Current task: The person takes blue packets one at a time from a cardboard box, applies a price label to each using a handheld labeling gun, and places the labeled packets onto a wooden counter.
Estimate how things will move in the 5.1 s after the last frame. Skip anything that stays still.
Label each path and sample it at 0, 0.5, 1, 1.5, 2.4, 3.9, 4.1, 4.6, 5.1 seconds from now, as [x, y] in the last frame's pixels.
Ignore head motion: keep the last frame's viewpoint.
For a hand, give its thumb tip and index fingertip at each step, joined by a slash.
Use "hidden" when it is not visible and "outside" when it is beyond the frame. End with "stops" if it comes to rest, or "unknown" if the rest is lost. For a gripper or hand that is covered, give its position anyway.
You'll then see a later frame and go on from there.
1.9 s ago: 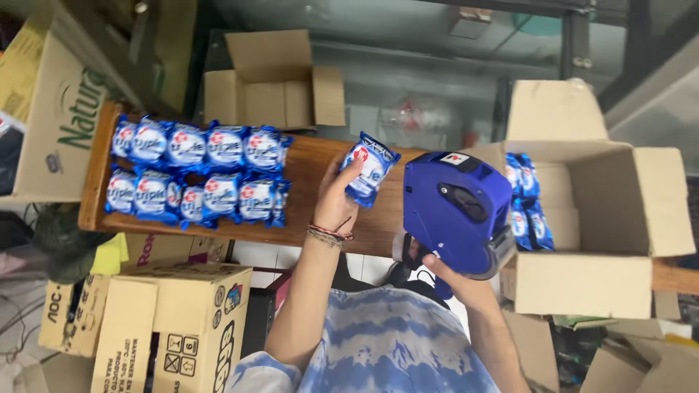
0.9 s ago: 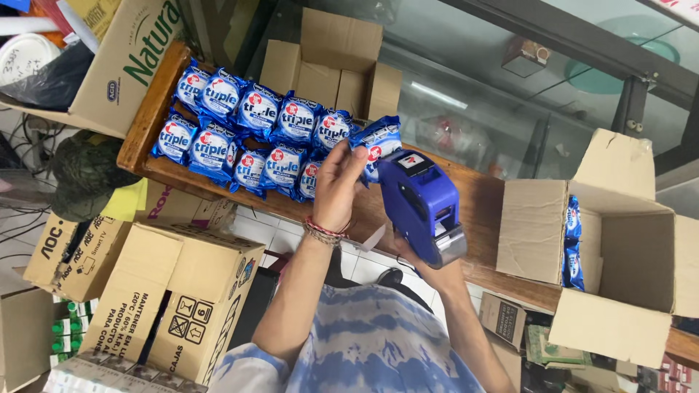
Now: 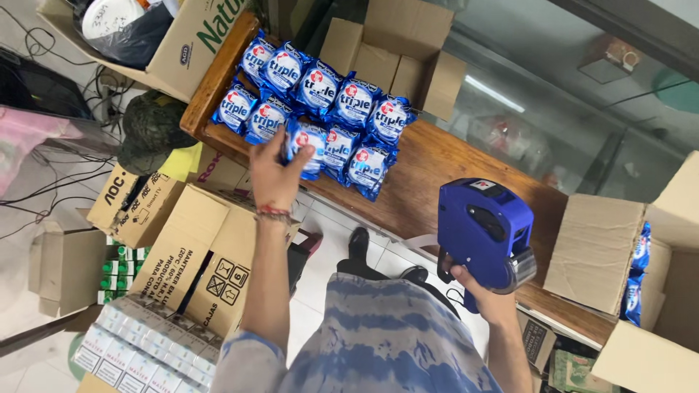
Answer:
blue labeling gun: [484, 233] [468, 232] [478, 242] [596, 310] outside [624, 278] [581, 261] [503, 234] [494, 218]
blue Triple packet: [306, 148] [302, 138] [307, 136] [300, 131] stops
blue Triple packet: hidden hidden hidden hidden [654, 310] [528, 188] [487, 174] [475, 153] [479, 143]
left hand: [310, 144]/[285, 130] [304, 131]/[285, 127] [304, 126]/[287, 123] [532, 252]/[533, 242] [605, 283]/[602, 286] [510, 178]/[489, 152] [474, 170]/[449, 150] [469, 161]/[445, 150] [450, 140]/[444, 134]
right hand: [446, 262]/[447, 252] [437, 265]/[436, 259] [441, 271]/[442, 260] [537, 330]/[538, 303] outside [553, 300]/[563, 284] [516, 289]/[526, 270] [452, 261]/[472, 240] [446, 246]/[456, 227]

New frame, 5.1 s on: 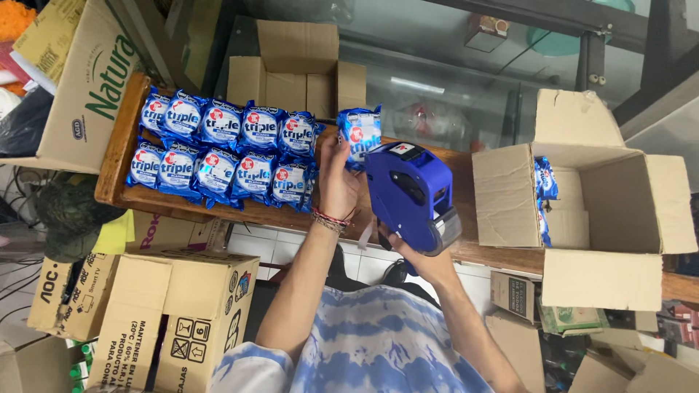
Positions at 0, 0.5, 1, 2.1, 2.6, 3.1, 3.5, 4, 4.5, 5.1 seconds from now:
blue labeling gun: [412, 196] [405, 209] [424, 216] [416, 209] [606, 274] [688, 301] [691, 284] [695, 263] [555, 225] [420, 196]
blue Triple packet: [359, 135] [356, 136] [285, 138] [216, 118] stops
blue Triple packet: hidden hidden hidden hidden hidden [517, 171] [521, 174] [578, 167] [473, 147] [376, 144]
left hand: [346, 140]/[343, 136] [336, 139]/[335, 130] [283, 140]/[264, 132] [216, 117]/[202, 109] [518, 200]/[519, 192] [546, 184]/[522, 172] [544, 194]/[547, 172] [574, 182]/[572, 140] [483, 162]/[459, 123] [363, 126]/[368, 122]
right hand: [377, 235]/[385, 215] [389, 248]/[397, 225] [400, 257]/[414, 234] [395, 246]/[391, 237] [564, 312]/[541, 289] [646, 333]/[624, 308] [656, 315]/[638, 292] [634, 283]/[639, 283] [517, 264]/[510, 245] [397, 232]/[405, 217]

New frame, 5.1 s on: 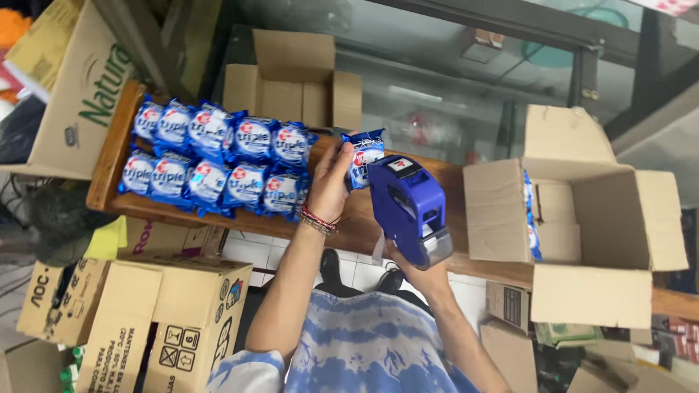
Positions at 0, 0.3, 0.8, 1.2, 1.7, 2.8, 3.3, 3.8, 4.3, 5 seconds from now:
blue labeling gun: [408, 209] [382, 199] [374, 218] [389, 213] [391, 216] [659, 331] [648, 306] [646, 302] [612, 278] [456, 230]
blue Triple packet: [365, 157] [332, 159] [295, 168] [215, 187] [253, 179] [246, 180] stops
blue Triple packet: hidden hidden hidden hidden hidden hidden [516, 237] [568, 223] [506, 177] [393, 178]
left hand: [352, 139]/[357, 135] [317, 145]/[324, 138] [299, 165]/[284, 148] [217, 185]/[199, 170] [250, 170]/[233, 171] [528, 229]/[540, 236] [521, 247]/[512, 227] [573, 238]/[554, 216] [493, 158]/[520, 164] [396, 154]/[382, 160]
right hand: [385, 243]/[394, 229] [354, 238]/[364, 220] [342, 262]/[366, 237] [357, 260]/[378, 234] [359, 261]/[374, 235] [617, 355]/[595, 332] [616, 343]/[601, 324] [614, 333]/[596, 313] [576, 315]/[562, 291] [419, 264]/[436, 248]

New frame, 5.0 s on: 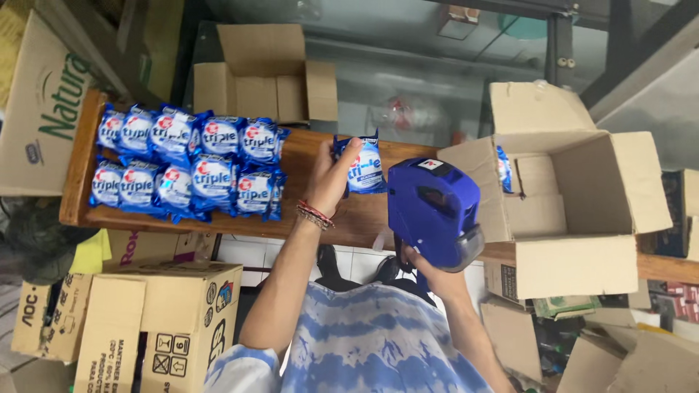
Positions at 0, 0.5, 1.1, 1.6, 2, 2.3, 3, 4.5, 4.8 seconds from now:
blue labeling gun: [434, 212] [380, 210] [394, 217] [388, 221] [383, 221] [380, 221] [361, 220] [658, 275] [641, 256]
blue Triple packet: [362, 165] [320, 163] [277, 180] [224, 122] [228, 130] [230, 131] [224, 139] stops
blue Triple packet: hidden hidden hidden hidden hidden hidden hidden [481, 158] [519, 166]
left hand: [360, 140]/[350, 147] [313, 136]/[308, 145] [290, 184]/[266, 165] [233, 118]/[212, 108] [235, 128]/[220, 125] [229, 125]/[212, 115] [241, 154]/[224, 123] [490, 171]/[480, 170] [509, 175]/[503, 173]
right hand: [398, 250]/[416, 232] [365, 251]/[372, 227] [360, 263]/[375, 235] [365, 268]/[376, 238] [359, 267]/[369, 240] [359, 268]/[368, 238] [353, 260]/[351, 260] [603, 287]/[599, 285] [601, 287]/[588, 273]

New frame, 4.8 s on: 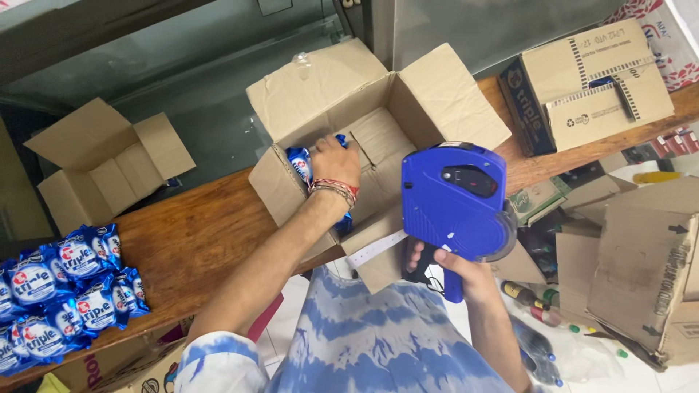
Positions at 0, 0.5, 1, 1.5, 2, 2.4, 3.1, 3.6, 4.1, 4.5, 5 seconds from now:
blue labeling gun: [454, 202] [436, 194] [349, 219] [279, 238] [234, 258] [267, 259] [281, 254] [298, 269] [424, 218] [443, 196] [450, 192]
blue Triple packet: [334, 148] [349, 152] [245, 166] [155, 231] [114, 255] [161, 253] [150, 235] [138, 234] stops
blue Triple packet: [344, 222] [344, 222] [344, 222] [344, 222] [344, 222] [344, 222] [344, 222] [344, 222] [344, 222] [346, 211] [379, 169]
left hand: [349, 151]/[346, 149] [348, 167]/[341, 128] [242, 179]/[232, 160] [141, 224]/[156, 215] [96, 254]/[121, 237] [177, 252]/[164, 243] [188, 241]/[175, 229] [235, 241]/[221, 223] [315, 169]/[318, 172] [348, 191]/[350, 194] [369, 188]/[371, 157]
right hand: [424, 256]/[415, 242] [399, 245]/[399, 230] [321, 277]/[322, 252] [255, 297]/[276, 264] [231, 305]/[240, 274] [258, 311]/[270, 276] [265, 310]/[275, 272] [270, 324]/[273, 296] [389, 273]/[386, 256] [419, 250]/[413, 231] [430, 246]/[420, 229]

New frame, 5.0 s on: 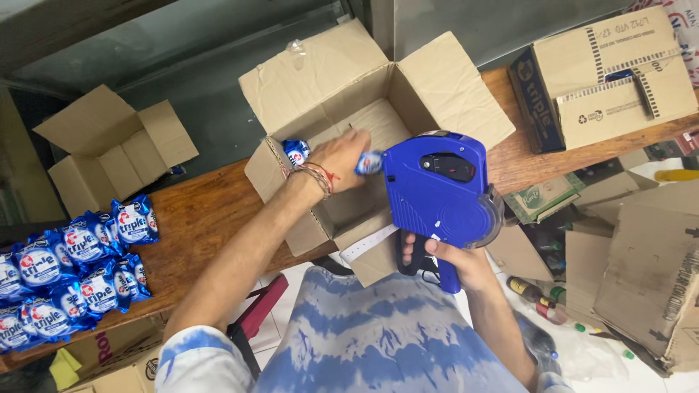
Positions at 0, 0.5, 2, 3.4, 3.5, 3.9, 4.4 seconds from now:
blue labeling gun: [438, 191] [436, 194] [213, 235] [278, 255] [304, 255] [436, 240] [450, 211]
blue Triple packet: [369, 164] [366, 166] [111, 245] [151, 271] stops
left hand: [361, 182]/[364, 151] [366, 185]/[357, 153] [88, 236]/[112, 221] [192, 269]/[174, 261] [198, 268]/[189, 259] [289, 181]/[284, 155] [324, 156]/[320, 157]
right hand: [415, 246]/[406, 227] [411, 247]/[403, 229] [206, 286]/[222, 257] [262, 309]/[264, 291] [290, 311]/[280, 296] [404, 288]/[387, 270] [415, 266]/[405, 248]

